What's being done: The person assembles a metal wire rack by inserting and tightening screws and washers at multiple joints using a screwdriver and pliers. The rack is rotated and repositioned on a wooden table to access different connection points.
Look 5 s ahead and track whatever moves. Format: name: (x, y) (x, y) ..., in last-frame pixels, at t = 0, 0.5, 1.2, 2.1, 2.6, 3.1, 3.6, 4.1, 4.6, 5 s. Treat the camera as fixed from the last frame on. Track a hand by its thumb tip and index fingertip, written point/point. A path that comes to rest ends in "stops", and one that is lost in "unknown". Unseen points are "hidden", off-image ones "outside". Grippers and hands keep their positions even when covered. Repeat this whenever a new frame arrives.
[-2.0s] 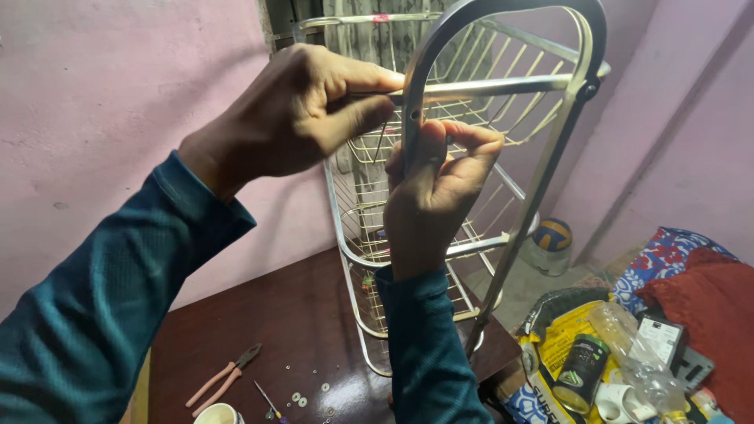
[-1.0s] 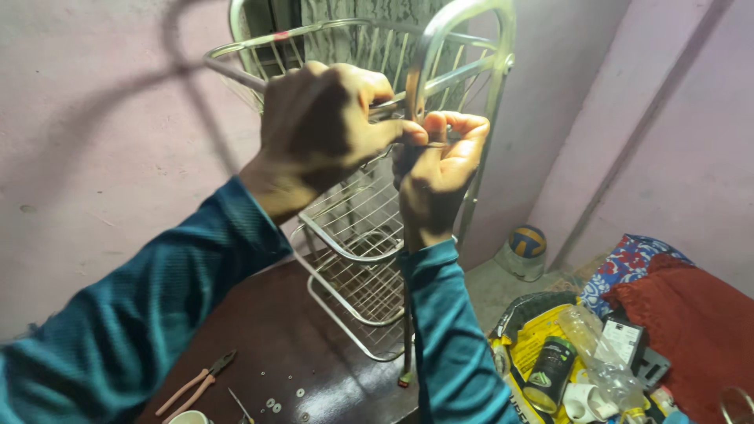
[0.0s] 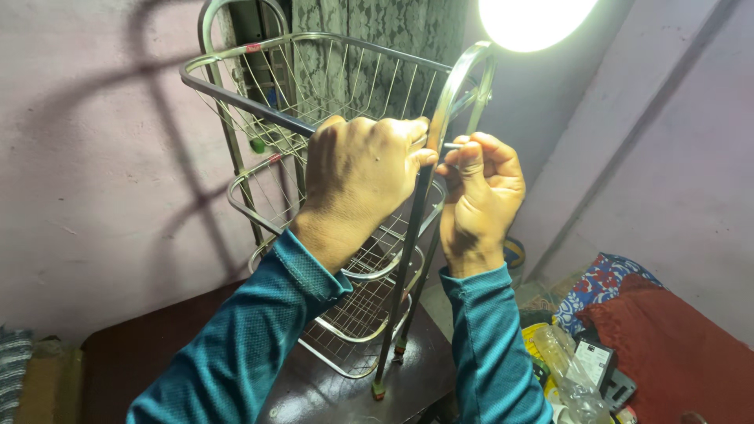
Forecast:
three-tier metal wire rack: (383, 236) (380, 237) (386, 248) (369, 235) (329, 245) (329, 256) (348, 235) (349, 200) (369, 228) (332, 258)
long silver screw: (454, 146) (454, 140) (459, 145) (436, 148) (408, 165) (380, 171) (357, 173) (327, 175) (372, 171) (404, 180)
left hand: (439, 151)/(416, 147) (443, 162)/(437, 129) (441, 147)/(432, 137) (402, 161)/(395, 117) (409, 188)/(365, 176) (406, 181)/(384, 154) (317, 179)/(322, 187) (333, 189)/(297, 179) (338, 207)/(305, 212) (375, 178)/(371, 146)
right hand: (471, 146)/(476, 137) (456, 144)/(467, 139) (485, 135)/(456, 107) (463, 144)/(435, 119) (432, 166)/(434, 141) (407, 166)/(422, 173) (373, 168)/(392, 163) (369, 189)/(356, 199) (379, 198)/(405, 183) (390, 184)/(396, 171)

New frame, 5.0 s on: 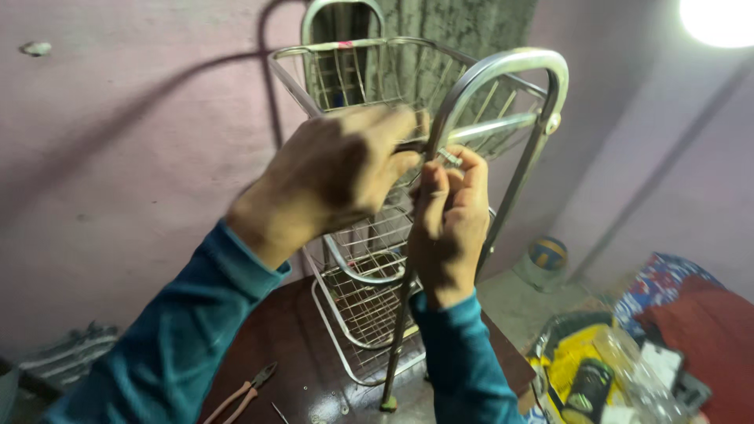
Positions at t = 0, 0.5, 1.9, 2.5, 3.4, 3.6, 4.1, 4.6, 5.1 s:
three-tier metal wire rack: (383, 230) (382, 238) (380, 173) (364, 178) (378, 231) (378, 219) (377, 233) (380, 245) (382, 240)
long silver screw: (450, 158) (496, 161) (442, 161) (442, 161) (442, 161) (432, 156) (413, 163) (417, 169) (424, 172)
left hand: (425, 155)/(421, 126) (448, 159)/(436, 170) (480, 179)/(469, 168) (468, 191)/(461, 183) (447, 156)/(436, 149) (438, 159)/(421, 156) (458, 173)/(441, 140) (465, 169)/(461, 136) (450, 174)/(443, 146)
right hand: (435, 165)/(440, 154) (459, 152)/(495, 151) (484, 171)/(504, 185) (492, 156)/(508, 173) (477, 172)/(530, 142) (482, 161)/(493, 142) (474, 160)/(484, 153) (487, 159)/(491, 155) (463, 178)/(493, 169)

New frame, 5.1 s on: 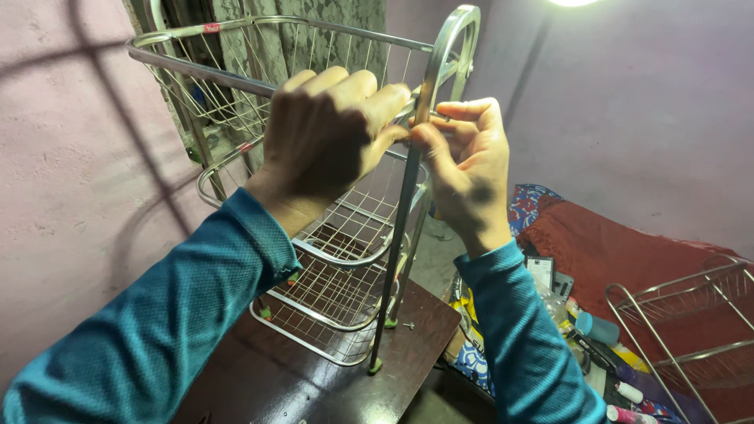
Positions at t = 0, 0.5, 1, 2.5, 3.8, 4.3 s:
three-tier metal wire rack: (353, 212) (342, 210) (357, 226) (346, 219) (355, 232) (359, 246)
long silver screw: (439, 115) (424, 116) (436, 117) (446, 135) hidden hidden
left hand: (405, 127)/(394, 98) (401, 119)/(397, 92) (418, 130)/(389, 112) (413, 130)/(419, 105) (427, 83)/(382, 52) (194, 246)/(192, 270)
right hand: (419, 128)/(442, 114) (445, 117)/(447, 111) (453, 115)/(434, 118) (464, 134)/(447, 141) (427, 218)/(419, 222) (377, 208)/(377, 210)

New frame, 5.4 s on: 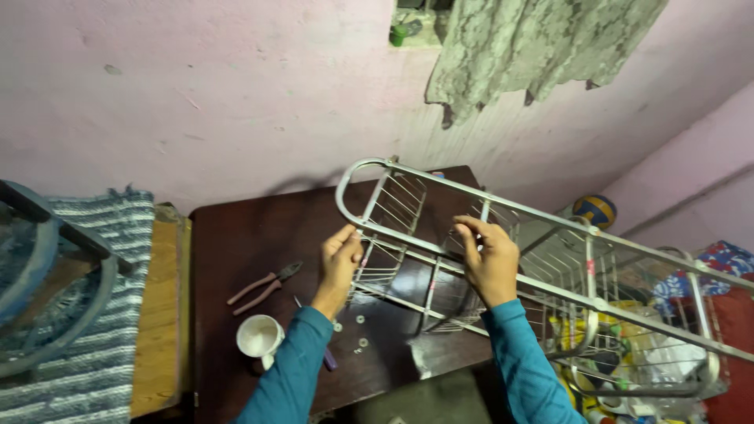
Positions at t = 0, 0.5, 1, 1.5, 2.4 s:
three-tier metal wire rack: (530, 271) (489, 267) (495, 268) (487, 261) (486, 263)
left hand: (355, 234)/(365, 226) (361, 222)/(366, 238) (365, 228)/(367, 244) (368, 233)/(375, 228) (372, 234)/(372, 221)
right hand: (457, 227)/(461, 219) (373, 215)/(379, 212) (369, 210)/(373, 207) (366, 214)/(368, 208) (368, 209)/(373, 204)

